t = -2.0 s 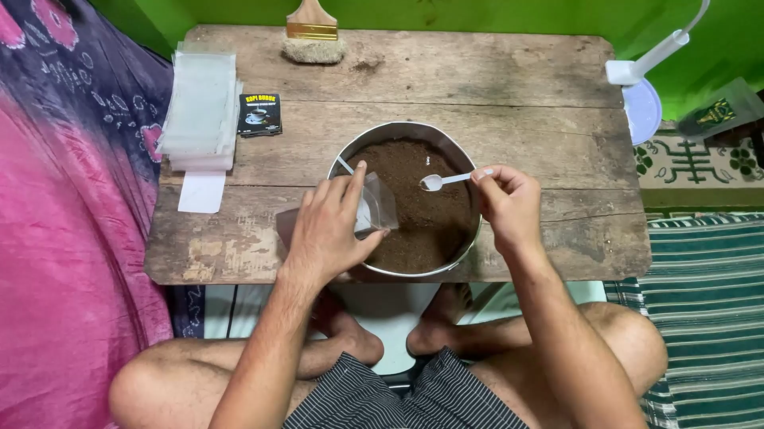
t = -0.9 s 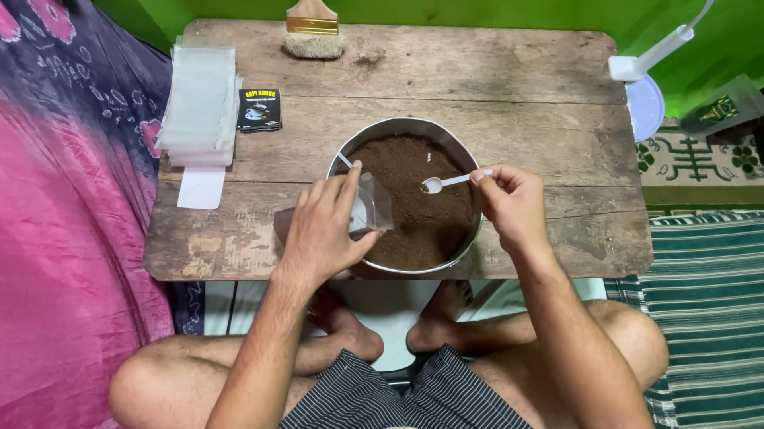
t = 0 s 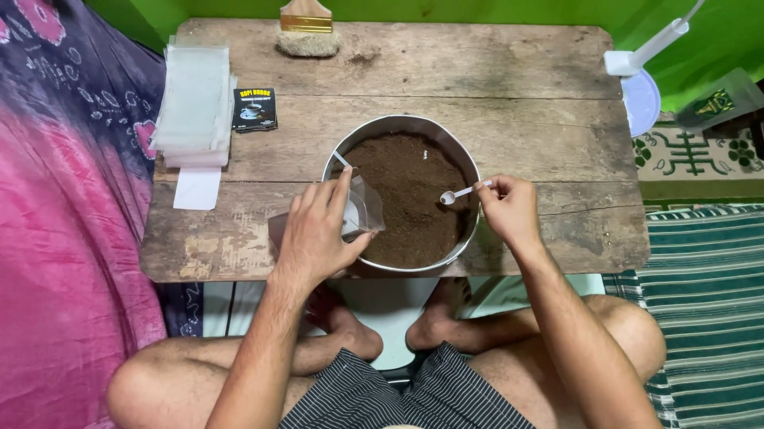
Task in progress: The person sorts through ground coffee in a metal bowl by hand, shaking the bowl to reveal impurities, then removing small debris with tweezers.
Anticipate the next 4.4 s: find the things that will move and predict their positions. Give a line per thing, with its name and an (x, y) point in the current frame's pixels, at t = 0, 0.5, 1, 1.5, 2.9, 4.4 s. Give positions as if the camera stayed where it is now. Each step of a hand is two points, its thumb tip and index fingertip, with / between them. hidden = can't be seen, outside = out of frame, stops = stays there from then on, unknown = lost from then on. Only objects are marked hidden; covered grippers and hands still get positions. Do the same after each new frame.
clear coffee pouch with black label: (355, 211) (375, 202) (356, 210) (376, 208) (352, 209) (340, 206)
small white plastic spoon: (464, 191) (430, 187) (435, 201) (429, 189) (441, 175) (449, 171)
left hand: (366, 236)/(348, 168) (386, 228)/(370, 157) (367, 235)/(347, 168) (389, 232)/(370, 162) (364, 233)/(343, 166) (354, 229)/(328, 162)
right hand: (483, 190)/(478, 190) (451, 184)/(443, 183) (445, 201)/(443, 200) (451, 185)/(446, 187) (460, 172)/(453, 173) (470, 169)/(464, 172)

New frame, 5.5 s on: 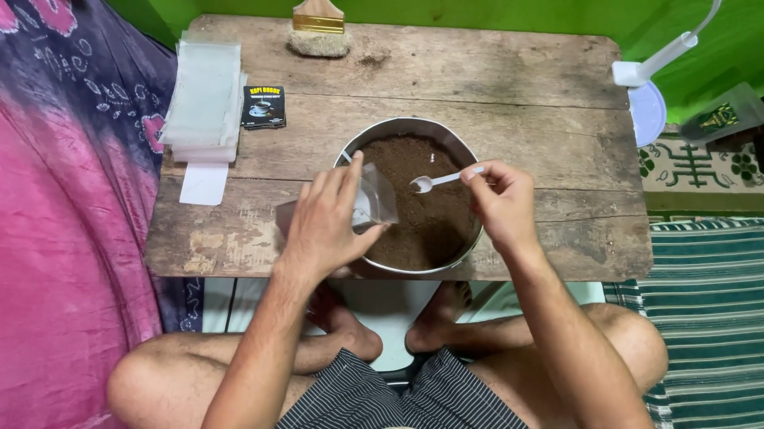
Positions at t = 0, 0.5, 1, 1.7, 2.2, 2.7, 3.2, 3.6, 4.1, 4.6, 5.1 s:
clear coffee pouch with black label: (365, 203) (345, 211) (364, 203) (349, 209) (388, 206) (345, 211) (388, 205) (355, 210) (389, 208) (354, 211) (390, 208)
small white plastic spoon: (445, 179) (455, 190) (455, 179) (448, 187) (416, 202) (439, 191) (427, 195) (430, 198) (407, 209) (434, 202) (409, 207)
left hand: (378, 226)/(358, 154) (360, 239)/(335, 172) (376, 228)/(356, 157) (359, 236)/(340, 168) (398, 235)/(386, 161) (356, 236)/(335, 171) (398, 234)/(387, 160) (367, 236)/(349, 169) (398, 237)/(390, 163) (364, 238)/(345, 170) (399, 235)/(390, 160)
right hand: (469, 173)/(463, 178) (471, 190)/(468, 189) (480, 176)/(475, 177) (465, 187)/(461, 187) (433, 198)/(427, 197) (456, 191)/(453, 192) (439, 195)/(435, 197) (441, 201)/(439, 199) (422, 209)/(419, 210) (446, 205)/(442, 203) (427, 206)/(421, 207)

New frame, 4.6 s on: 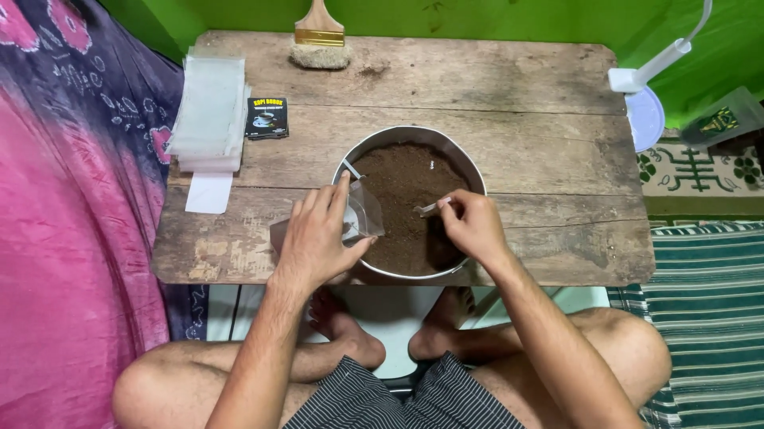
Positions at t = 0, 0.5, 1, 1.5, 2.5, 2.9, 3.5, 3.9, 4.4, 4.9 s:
clear coffee pouch with black label: (355, 216) (389, 213) (354, 216) (384, 209) (387, 213) (357, 214) (392, 212) (302, 198) (309, 201) (358, 205)
small white plastic spoon: (433, 206) (408, 211) (430, 202) (403, 211) (406, 211) (445, 202) (417, 209) (447, 202) (438, 216) (444, 214)
left hand: (364, 243)/(345, 176) (398, 239)/(388, 166) (364, 242)/(346, 176) (393, 236)/(383, 163) (395, 242)/(384, 170) (366, 241)/(347, 175) (401, 238)/(392, 167) (313, 184)/(262, 130) (247, 184)/(306, 126) (305, 174)/(382, 132)
right hand: (445, 209)/(441, 207) (425, 210)/(420, 211) (442, 203)/(439, 203) (419, 212)/(415, 211) (421, 211)/(416, 214) (458, 201)/(455, 201) (435, 209)/(427, 208) (459, 202)/(457, 201) (448, 216)/(451, 216) (427, 217)/(409, 191)

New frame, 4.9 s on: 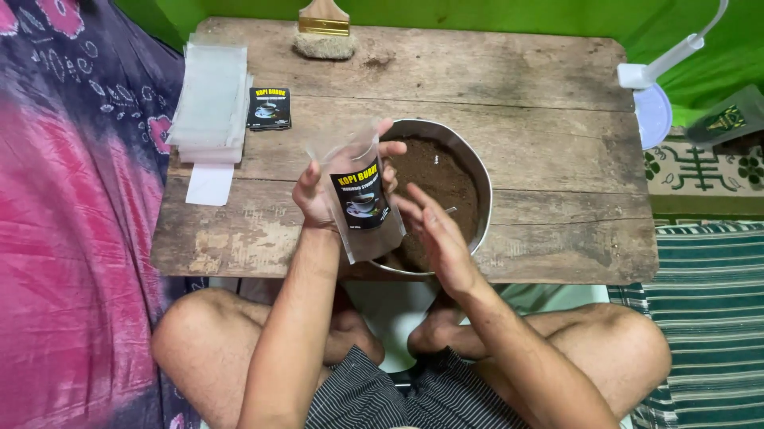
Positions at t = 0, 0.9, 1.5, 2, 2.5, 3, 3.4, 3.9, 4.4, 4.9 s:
clear coffee pouch with black label: (359, 198) (398, 170) (398, 171) (439, 179) (422, 175) (406, 167) (363, 144) (379, 178) (368, 150) (395, 145)
left hand: (305, 165)/(386, 123) (381, 184)/(399, 200) (370, 178)/(397, 205) (432, 241)/(392, 170) (415, 231)/(367, 178) (379, 204)/(386, 231) (358, 207)/(368, 187) (391, 226)/(397, 211) (358, 204)/(372, 228) (423, 236)/(348, 142)
right hand: (431, 212)/(412, 184) (428, 206)/(424, 200) (419, 213)/(421, 178) (445, 191)/(430, 184) (430, 200)/(425, 197) (437, 202)/(430, 168) (419, 219)/(439, 186) (415, 207)/(404, 198) (413, 222)/(431, 188) (429, 207)/(433, 203)

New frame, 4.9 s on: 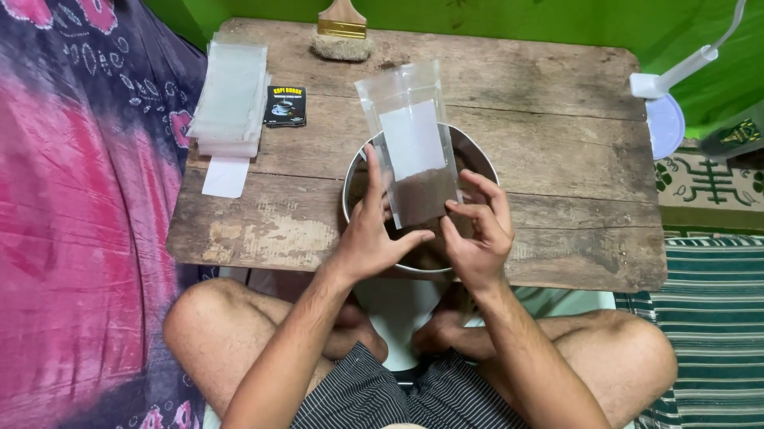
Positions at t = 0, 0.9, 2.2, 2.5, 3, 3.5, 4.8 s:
clear coffee pouch with black label: (412, 145) (432, 132) (424, 143) (407, 170) (308, 183) (323, 111) (395, 110)
left hand: (436, 234)/(367, 141) (422, 209)/(440, 191) (384, 195)/(384, 189) (367, 187)/(378, 181) (361, 214)/(332, 181) (276, 122)/(373, 128) (343, 112)/(435, 130)
right hand: (443, 206)/(447, 203) (442, 209)/(485, 175) (426, 208)/(431, 201) (418, 216)/(422, 211) (348, 232)/(349, 224) (377, 222)/(381, 202) (420, 192)/(421, 196)

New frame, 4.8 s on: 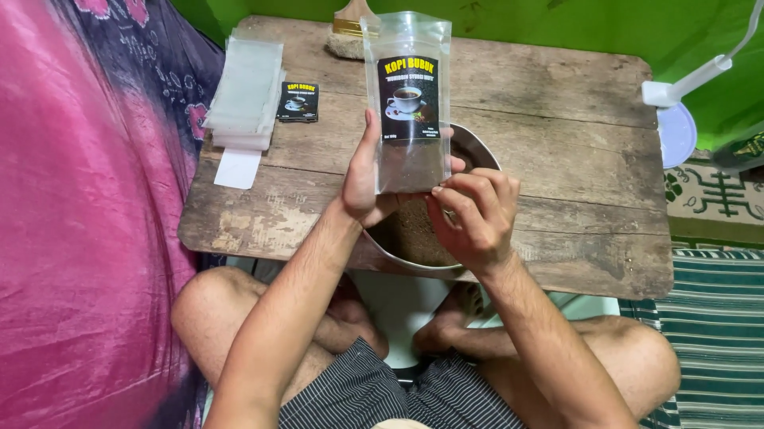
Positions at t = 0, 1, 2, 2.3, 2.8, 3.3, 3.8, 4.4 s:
clear coffee pouch with black label: (409, 105) (361, 117) (317, 192) (311, 182) (308, 180) (307, 172) (293, 163) (261, 134)
left hand: (359, 106)/(447, 127) (338, 147)/(402, 137) (314, 231)/(311, 197) (297, 210)/(300, 209) (299, 209)/(294, 207) (294, 208)/(291, 206) (277, 190)/(281, 198) (268, 166)/(271, 165)
right hand: (431, 185)/(431, 189) (394, 188)/(393, 193) (344, 186)/(337, 177) (341, 178)/(338, 174) (345, 179)/(339, 165) (345, 175)/(338, 158) (328, 160)/(325, 157) (285, 119)/(280, 114)

